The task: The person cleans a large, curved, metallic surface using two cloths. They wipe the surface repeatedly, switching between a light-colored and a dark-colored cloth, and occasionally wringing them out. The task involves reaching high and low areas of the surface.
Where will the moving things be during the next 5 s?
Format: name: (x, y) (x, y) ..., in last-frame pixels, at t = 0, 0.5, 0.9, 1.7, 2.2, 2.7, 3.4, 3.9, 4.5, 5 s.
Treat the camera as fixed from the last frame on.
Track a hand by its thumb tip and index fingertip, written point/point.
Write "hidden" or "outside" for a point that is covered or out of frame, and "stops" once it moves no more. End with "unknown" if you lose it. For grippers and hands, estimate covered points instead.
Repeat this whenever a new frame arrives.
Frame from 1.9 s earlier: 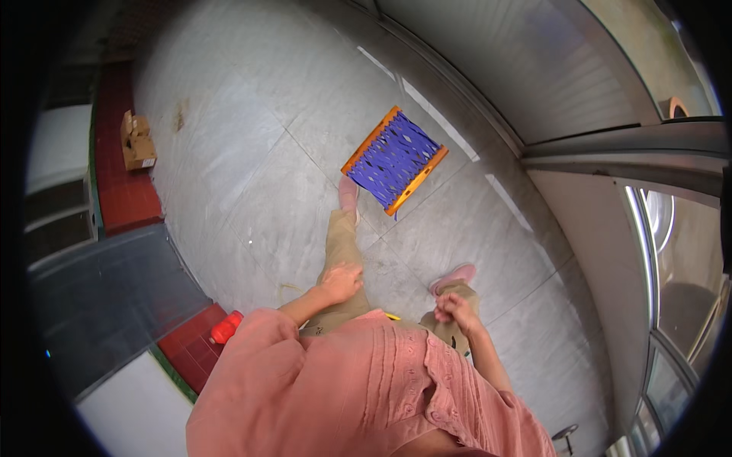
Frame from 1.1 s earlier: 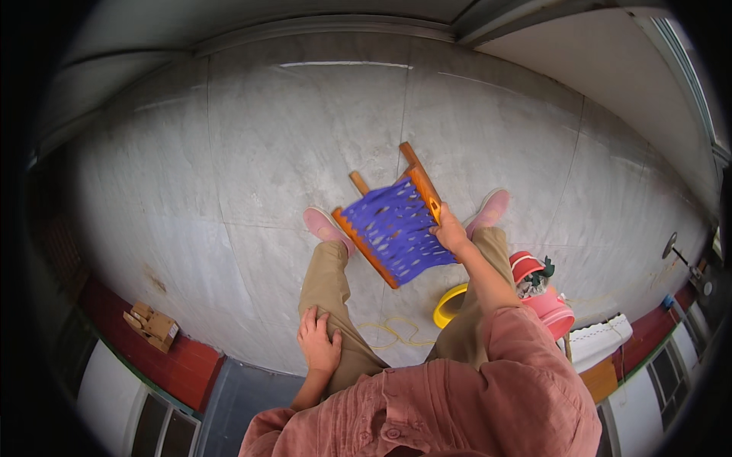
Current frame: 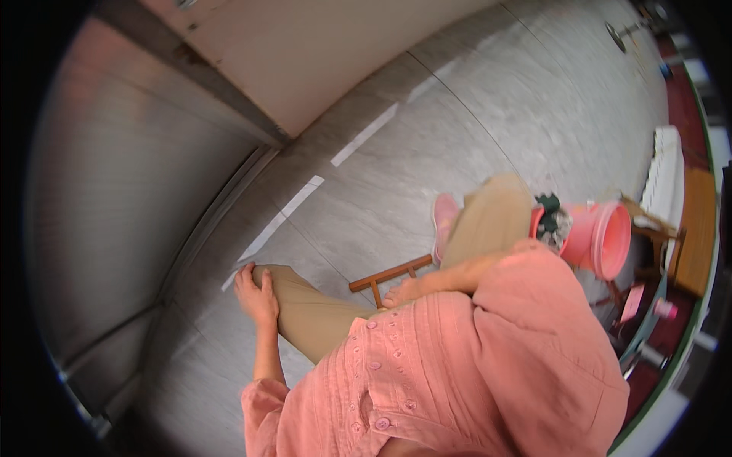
light grey-beige towel: (560, 226) (560, 226) (554, 226) (589, 229) (579, 198) (539, 118) (411, 190) outside outside (294, 22)
left hand: (267, 274)/(253, 266) (245, 278)/(228, 273) (232, 270)/(235, 285) (319, 231)/(315, 233) (542, 192)/(538, 170) (501, 58)/(497, 57) (368, 174)/(377, 135) (271, 128)/(274, 121) (235, 118)/(238, 113) (219, 121)/(229, 116)
right hand: (398, 312)/(390, 305) (537, 203)/(543, 193) (548, 233)/(549, 231) (626, 247)/(629, 239) unknown

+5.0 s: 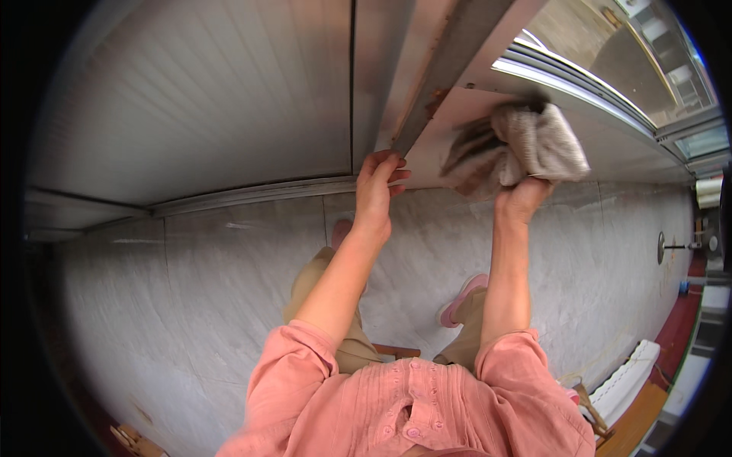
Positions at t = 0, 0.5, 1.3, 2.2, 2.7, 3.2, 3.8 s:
light grey-beige towel: (520, 145) (406, 185) (289, 56) (385, 205) (414, 253) (457, 357) (367, 357)
dark green and beige rag bundle: (515, 377) (515, 377) (515, 377) (515, 377) (508, 378) (555, 387) (375, 319)
left hand: (390, 156)/(396, 154) (402, 186)/(409, 175) (364, 60)/(336, 31) (381, 210)/(373, 189) (417, 254)/(406, 238) (462, 372)/(474, 302) (366, 332)/(359, 299)
right hand: (527, 151)/(538, 137) (407, 230)/(406, 196) (420, 277)/(418, 263) (496, 399)/(506, 398) (504, 389)/(510, 384) (559, 390)/(565, 388) (355, 369)/(371, 355)

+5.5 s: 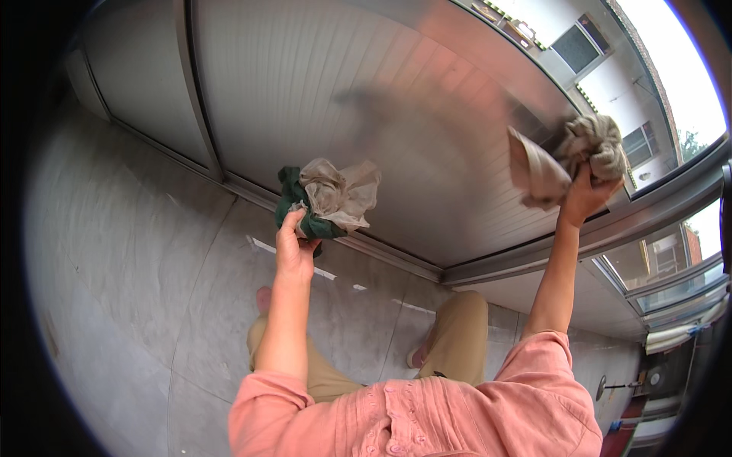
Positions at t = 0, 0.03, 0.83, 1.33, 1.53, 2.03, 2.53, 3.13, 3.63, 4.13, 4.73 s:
light grey-beige towel: (574, 154) (581, 163) (477, 124) (385, 156) (460, 192) (402, 157) (479, 136) (584, 195) (604, 182) (569, 141) (337, 2)
dark green and beige rag bundle: (324, 200) (327, 199) (307, 193) (303, 195) (303, 192) (303, 193) (307, 188) (306, 185) (302, 192) (303, 191) (310, 190)
left hand: (299, 210)/(302, 205) (302, 210)/(305, 205) (290, 208)/(287, 202) (296, 207)/(283, 208) (292, 205)/(280, 206) (286, 208)/(282, 204) (286, 204)/(286, 197) (282, 197)/(284, 190) (278, 205)/(280, 199) (281, 204)/(283, 200) (298, 211)/(292, 205)
right hand: (571, 147)/(598, 145) (583, 158)/(607, 159) (482, 134)/(480, 119) (364, 170)/(352, 165) (454, 203)/(445, 196) (395, 172)/(378, 168) (489, 150)/(488, 134) (585, 205)/(601, 201) (603, 169)/(626, 179) (580, 145)/(590, 128) outside

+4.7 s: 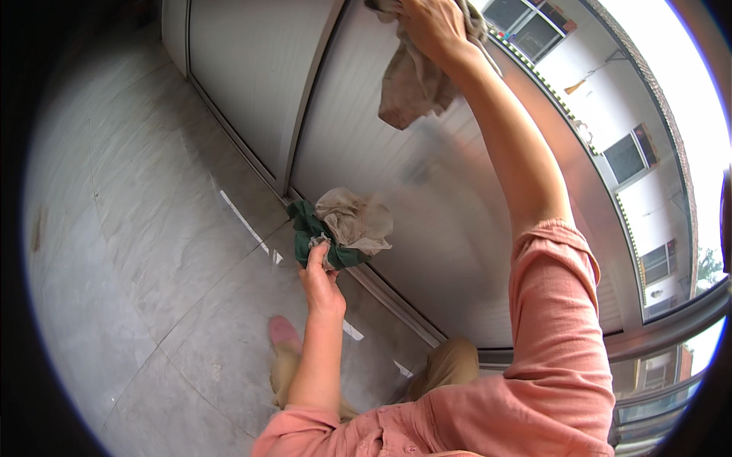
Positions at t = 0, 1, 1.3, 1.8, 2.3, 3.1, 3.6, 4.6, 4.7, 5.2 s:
light grey-beige towel: (429, 57) (635, 301) (658, 316) (575, 333) (537, 336) (471, 321) (477, 335) (606, 127) (537, 24) (416, 93)
dark green and beige rag bundle: (340, 228) (332, 233) (328, 229) (329, 229) (348, 308) hidden hidden (316, 201) (330, 178) (292, 150)
left hand: (322, 244)/(316, 236) (308, 234)/(312, 233) (303, 229)/(307, 229) (308, 224)/(305, 224) (343, 302)/(344, 283) outside (241, 409)/(240, 410) (308, 178)/(314, 167) (318, 162)/(322, 149) (274, 144)/(272, 134)
right hand: (412, 25)/(398, 2) (620, 299)/(642, 293) (662, 312)/(677, 302) (580, 336)/(587, 323) (535, 343)/(541, 333) (470, 322)/(486, 307) (482, 334)/(494, 316) (595, 123)/(616, 114) (521, 27)/(534, 3) (368, 87)/(358, 75)

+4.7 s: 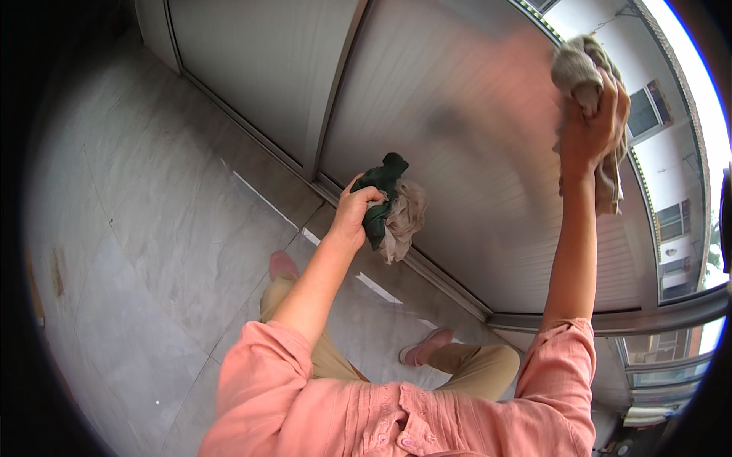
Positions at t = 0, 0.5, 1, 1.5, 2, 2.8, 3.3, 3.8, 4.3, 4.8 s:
light grey-beige towel: (589, 91) (458, 116) (492, 42) (546, 68) (434, 213) (445, 310) (456, 332) (453, 328) (455, 335) (459, 341)
dark green and beige rag bundle: (390, 208) (356, 193) (351, 194) (350, 188) (345, 182) (339, 199) (328, 195) (379, 227) (425, 276) (369, 249)
left hand: (377, 195)/(377, 179) (337, 190)/(330, 178) (332, 188)/(332, 182) (319, 190)/(315, 179) (320, 187)/(313, 178) (329, 199)/(315, 197) (347, 202)/(339, 197) (381, 232)/(379, 224) (428, 281)/(429, 279) (379, 255)/(376, 251)
right hand: (572, 87)/(592, 71) (410, 108)/(399, 98) (412, 15)/(394, 2) (479, 49)/(473, 30) (405, 214)/(408, 215) (452, 306)/(444, 292) (463, 337)/(456, 321) (459, 336)/(455, 319) (458, 344)/(457, 329) (463, 350)/(461, 335)

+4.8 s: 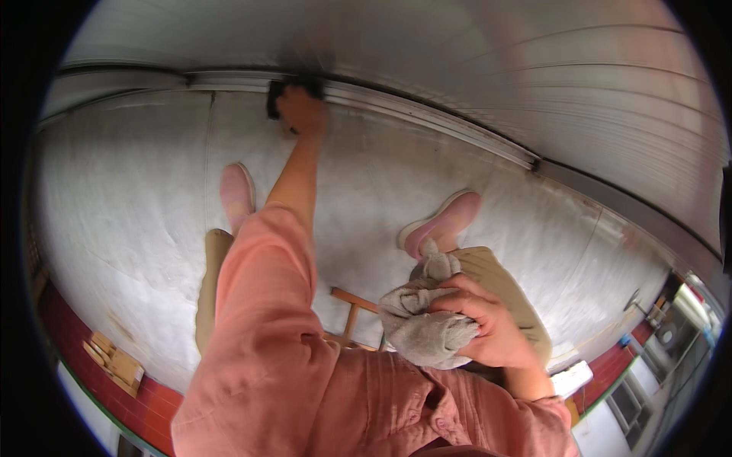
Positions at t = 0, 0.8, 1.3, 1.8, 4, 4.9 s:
light grey-beige towel: (427, 320) (477, 353) (508, 357) (535, 348) (506, 352) (525, 353)
dark green and beige rag bundle: (294, 97) (347, 100) (497, 176) (435, 131) (396, 110) (500, 138)
left hand: (316, 98)/(307, 94) (348, 95)/(331, 86) (502, 171)/(505, 155) (440, 120)/(414, 114) (389, 130)/(415, 113) (505, 143)/(508, 129)
right hand: (436, 340)/(433, 308) (479, 371)/(486, 345) (505, 376)/(518, 351) (529, 366)/(544, 344) (502, 372)/(516, 347) (518, 371)/(533, 346)

